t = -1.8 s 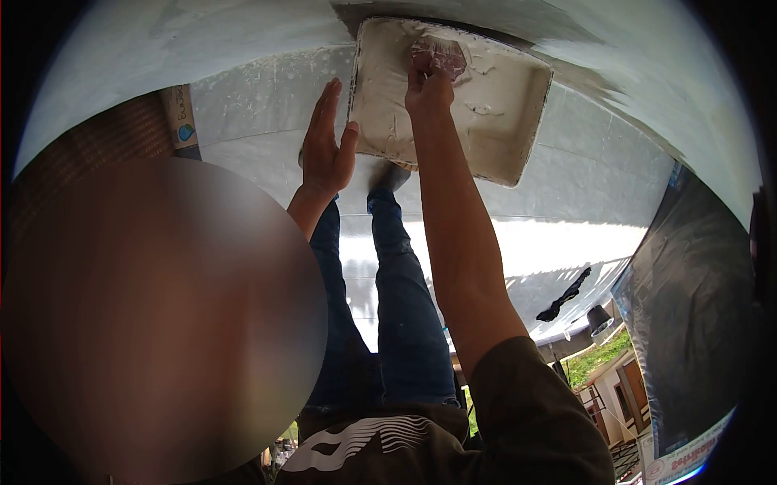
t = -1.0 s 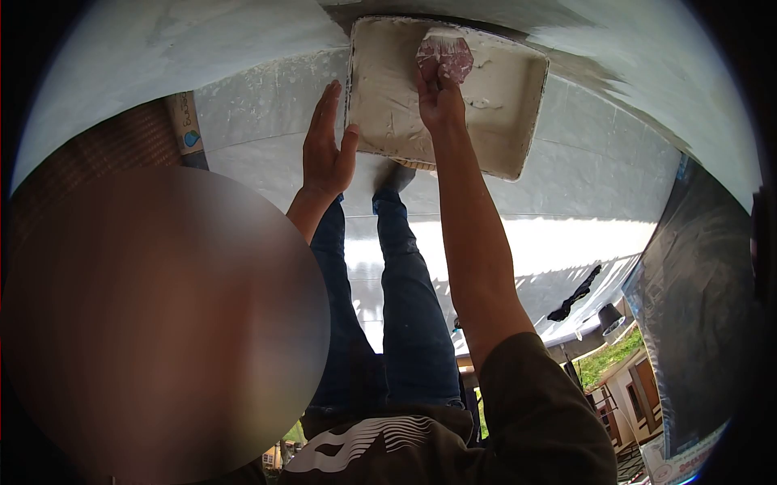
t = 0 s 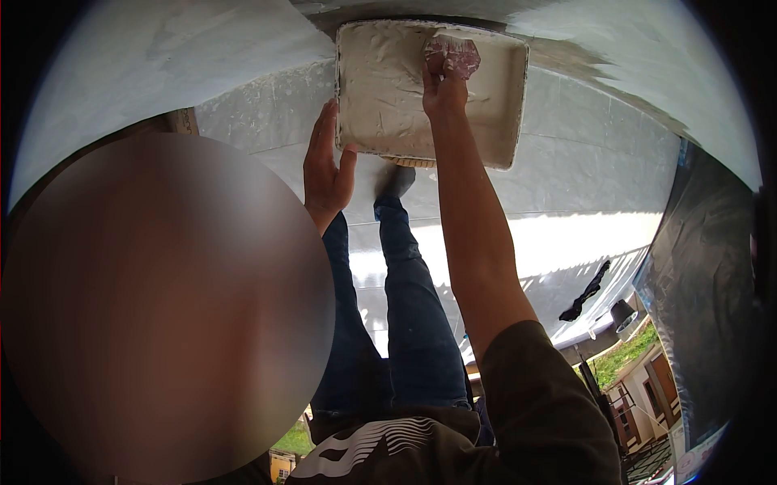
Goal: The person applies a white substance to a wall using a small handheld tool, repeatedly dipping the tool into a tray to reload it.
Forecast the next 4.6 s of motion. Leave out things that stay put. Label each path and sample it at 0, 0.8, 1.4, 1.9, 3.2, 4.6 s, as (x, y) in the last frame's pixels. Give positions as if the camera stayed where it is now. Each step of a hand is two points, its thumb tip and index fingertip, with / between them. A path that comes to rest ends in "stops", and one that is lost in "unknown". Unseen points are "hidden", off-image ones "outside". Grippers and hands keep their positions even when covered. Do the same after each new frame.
reddish plastic putty scraper: (452, 56) (426, 59) (543, 85) hidden hidden hidden
left hand: (353, 142)/(334, 103) (336, 137)/(316, 95) unknown
right hand: (448, 61)/(446, 55) (427, 73)/(423, 64) (551, 140)/(537, 105) unknown

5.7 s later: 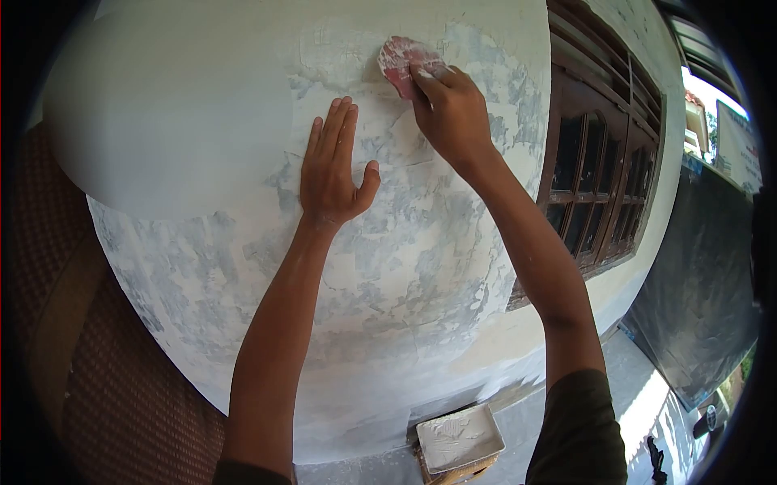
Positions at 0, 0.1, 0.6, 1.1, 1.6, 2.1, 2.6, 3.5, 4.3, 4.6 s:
reddish plastic putty scraper: (410, 65) (412, 18) (414, 30) (396, 16) (422, 27) (443, 42) (446, 60) (415, 112) (432, 26) (425, 120)
right hand: (417, 88)/(410, 68) (420, 43)/(415, 26) (421, 52)/(417, 34) (407, 40)/(401, 28) (429, 48)/(423, 33) (449, 67)/(444, 50) (457, 87)/(450, 69) (429, 134)/(419, 119) (443, 51)/(435, 34) (437, 146)/(427, 129)

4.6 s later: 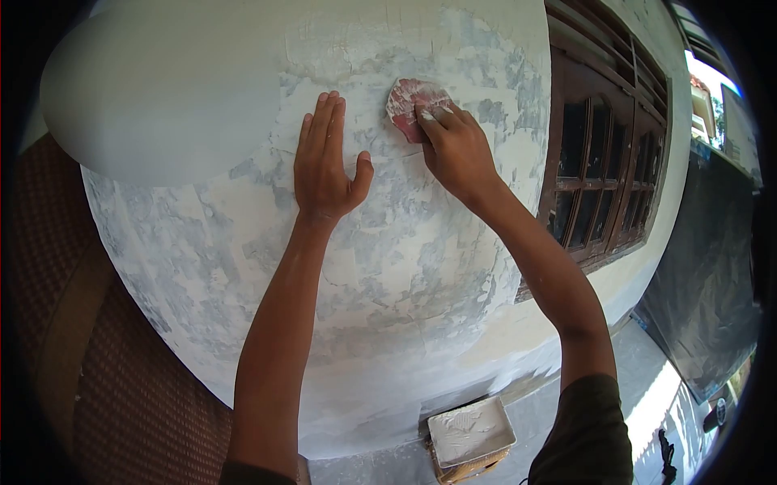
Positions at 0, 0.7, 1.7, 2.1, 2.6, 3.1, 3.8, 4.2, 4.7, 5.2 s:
reddish plastic putty scraper: (418, 108) (405, 32) (423, 54) (410, 99) (402, 88) (381, 73) (513, 265) (517, 340) (500, 414) (484, 431)
right hand: (431, 134)/(420, 118) (420, 61)/(409, 46) (435, 81)/(426, 64) (422, 114)/(415, 99) (413, 111)/(402, 89) (397, 96)/(386, 86) (520, 272)/(511, 266) (522, 345)/(515, 342) (502, 415)/(498, 414) (484, 433)/(482, 433)

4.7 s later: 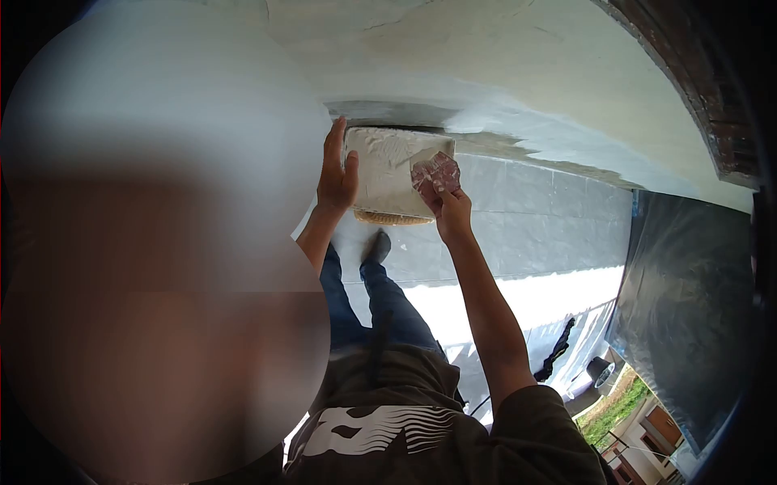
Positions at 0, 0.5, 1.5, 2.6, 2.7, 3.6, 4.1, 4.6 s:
reddish plastic putty scraper: (435, 178) (415, 180) (393, 150) (397, 168) (393, 170) (398, 150) (388, 145) (381, 148)
left hand: (353, 151)/(341, 119) (353, 183)/(346, 159) (353, 189)/(348, 166) (347, 189)/(341, 167) stops
right hand: (436, 181)/(432, 175) (412, 183)/(412, 181) (390, 152)/(390, 150) (396, 170)/(396, 166) (391, 170)/(391, 168) (397, 150)/(397, 145) (388, 151)/(386, 145) (385, 156)/(382, 150)

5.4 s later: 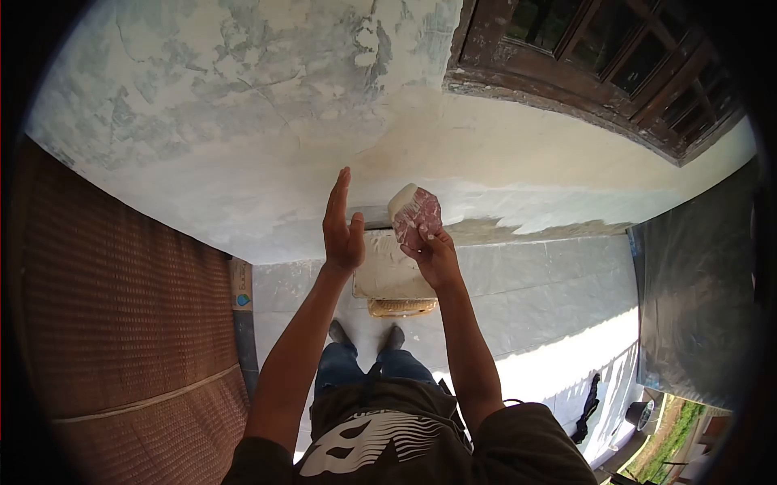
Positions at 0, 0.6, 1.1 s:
reddish plastic putty scraper: (415, 217) (383, 28) outside
left hand: (361, 211)/(346, 172) (211, 41)/outside unknown
right hand: (423, 227)/(416, 218) (395, 53)/(383, 35) outside

